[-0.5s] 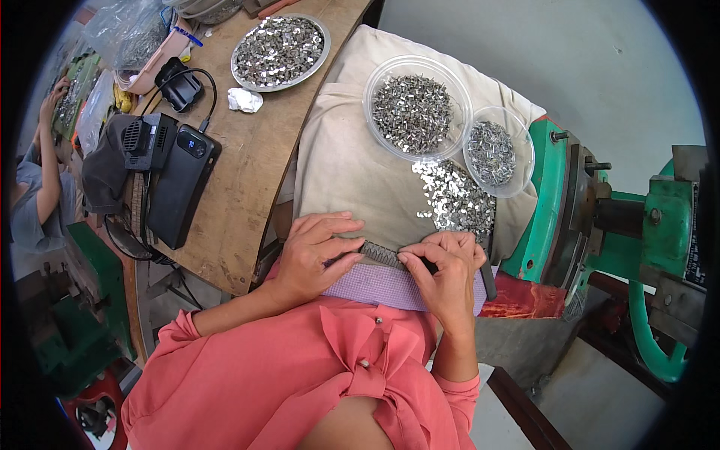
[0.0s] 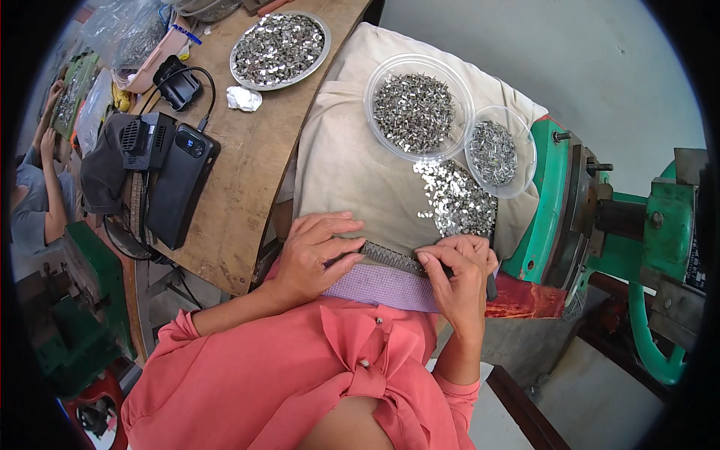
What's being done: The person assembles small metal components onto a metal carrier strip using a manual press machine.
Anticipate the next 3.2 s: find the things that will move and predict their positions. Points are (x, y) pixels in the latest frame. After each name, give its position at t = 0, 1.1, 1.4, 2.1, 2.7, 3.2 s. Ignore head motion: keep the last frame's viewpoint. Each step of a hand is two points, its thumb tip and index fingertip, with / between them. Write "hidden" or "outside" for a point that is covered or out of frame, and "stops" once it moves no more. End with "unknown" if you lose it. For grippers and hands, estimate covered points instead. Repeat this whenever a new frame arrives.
right hand: (419, 259)/(423, 254) (407, 260)/(417, 256) (411, 264)/(421, 260) (419, 265)/(427, 261) (424, 268)/(430, 260) (431, 271)/(433, 260)

